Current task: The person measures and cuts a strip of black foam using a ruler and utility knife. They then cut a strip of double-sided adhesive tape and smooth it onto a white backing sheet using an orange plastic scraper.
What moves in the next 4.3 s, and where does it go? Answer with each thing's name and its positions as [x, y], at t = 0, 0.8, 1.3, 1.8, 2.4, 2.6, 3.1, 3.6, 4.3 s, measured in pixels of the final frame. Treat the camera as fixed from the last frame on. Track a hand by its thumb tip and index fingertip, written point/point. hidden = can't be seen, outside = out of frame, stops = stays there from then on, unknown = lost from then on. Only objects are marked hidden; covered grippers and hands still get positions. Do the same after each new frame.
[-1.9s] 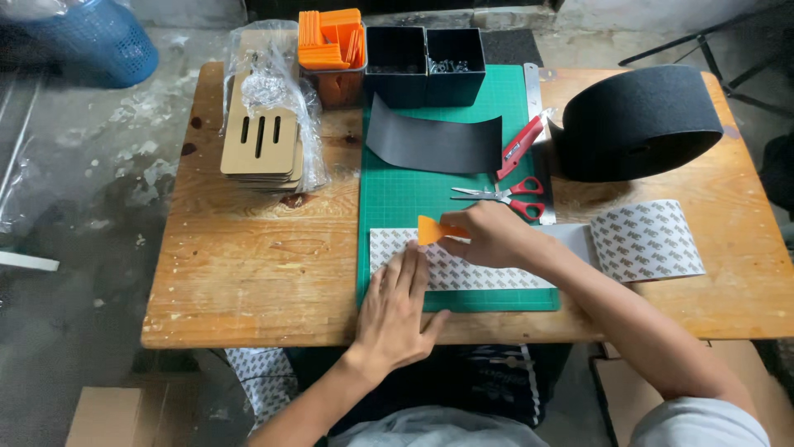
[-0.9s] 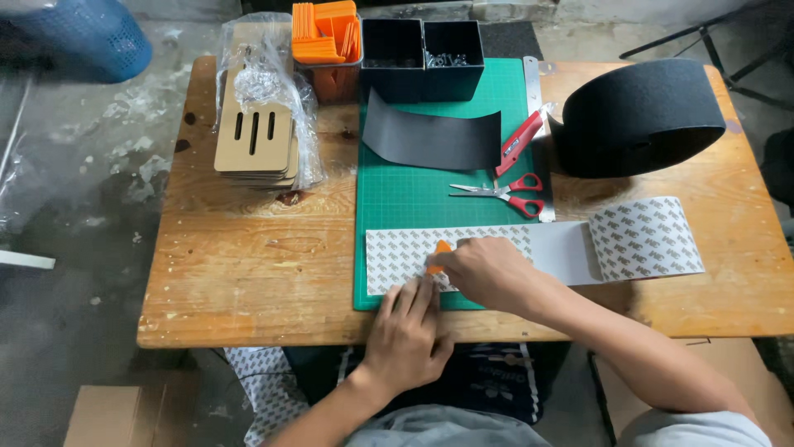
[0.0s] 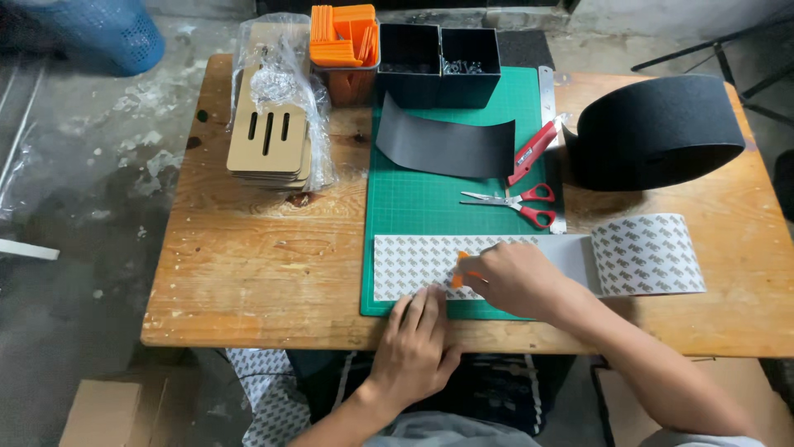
orange plastic scraper: [465, 269] [386, 234] [513, 258] [558, 265] [423, 274] [463, 279] [556, 285] [389, 274] [379, 263]
left hand: [465, 342]/[444, 295] [457, 340]/[441, 300] [447, 302]/[431, 269] [425, 284]/[428, 265] [399, 269]/[411, 249] [397, 271]/[410, 251] [390, 269]/[410, 252] [386, 319]/[400, 309] [436, 341]/[435, 298]
right hand: [468, 277]/[461, 273] [387, 242]/[379, 237] [508, 267]/[502, 267] [557, 274]/[556, 266] [432, 285]/[435, 281] [476, 293]/[472, 290] [561, 291]/[560, 294] [398, 280]/[388, 276] [379, 268]/[369, 266]

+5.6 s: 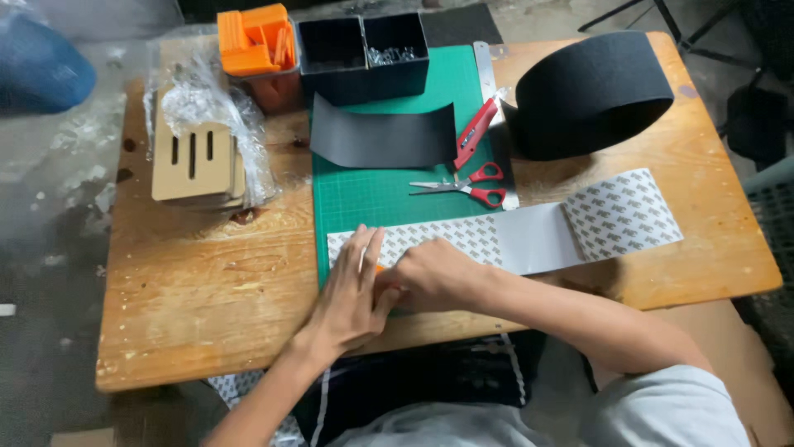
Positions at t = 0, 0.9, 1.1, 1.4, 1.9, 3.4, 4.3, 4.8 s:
orange plastic scraper: [382, 271] [433, 252] [353, 276] [338, 270] [477, 242] [496, 227] [377, 249] [366, 260]
left hand: [399, 290]/[381, 233] [357, 292]/[337, 240] [342, 293]/[328, 244] [346, 296]/[329, 245] [342, 292]/[330, 249] [339, 299]/[327, 246] [369, 295]/[368, 276] [372, 296]/[369, 274]
right hand: [392, 301]/[404, 289] [437, 264]/[432, 259] [355, 284]/[353, 277] [344, 281]/[340, 276] [482, 255]/[477, 249] [503, 239]/[501, 230] [379, 254]/[373, 242] [395, 254]/[393, 267]

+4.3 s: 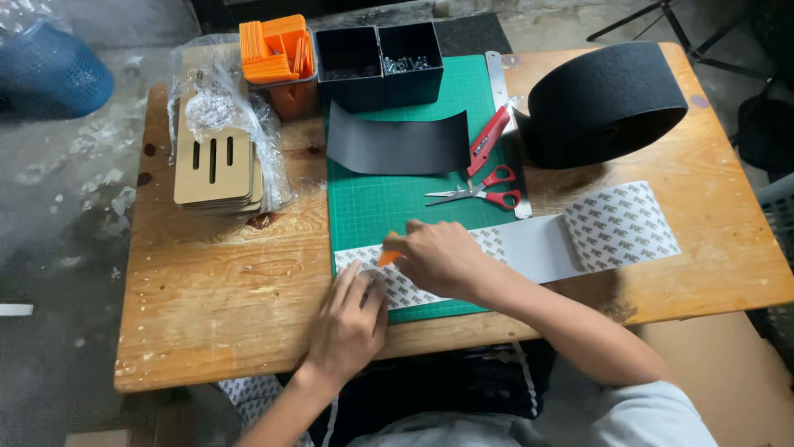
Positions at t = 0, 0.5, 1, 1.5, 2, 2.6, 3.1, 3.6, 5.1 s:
orange plastic scraper: [391, 253] [380, 265] [362, 229] [387, 231] stops
roll of white patterned double-sided tape: [622, 226] [622, 226] [622, 226] [622, 226] [639, 233] [637, 228] [646, 225] stops
red utility knife: [489, 140] [489, 140] [489, 140] [489, 140] [489, 140] [489, 140] [489, 140] [489, 134] [464, 125]
left hand: [384, 299]/[382, 280] [386, 300]/[383, 278] [379, 302]/[377, 292] [383, 305]/[385, 263] [394, 303]/[403, 263] [482, 276]/[498, 262] [493, 274]/[499, 261] [494, 274]/[495, 264] [491, 275]/[490, 266]
right hand: [393, 259]/[387, 247] [408, 259]/[406, 272] [372, 243]/[372, 243] [434, 224]/[425, 195] [611, 279]/[620, 194] [603, 264]/[623, 191] [494, 204]/[493, 179] [480, 175]/[485, 150] [462, 133]/[481, 137]

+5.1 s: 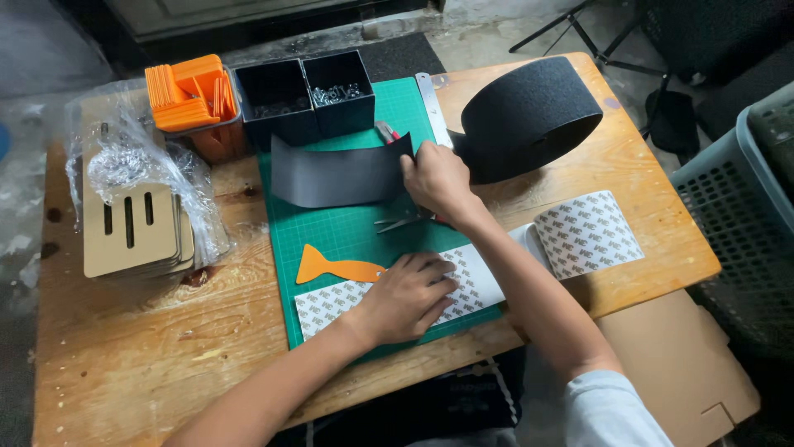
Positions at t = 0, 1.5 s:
red utility knife: [404, 150] [432, 149]
right hand: [404, 158]/[423, 160] [448, 173]/[455, 160]

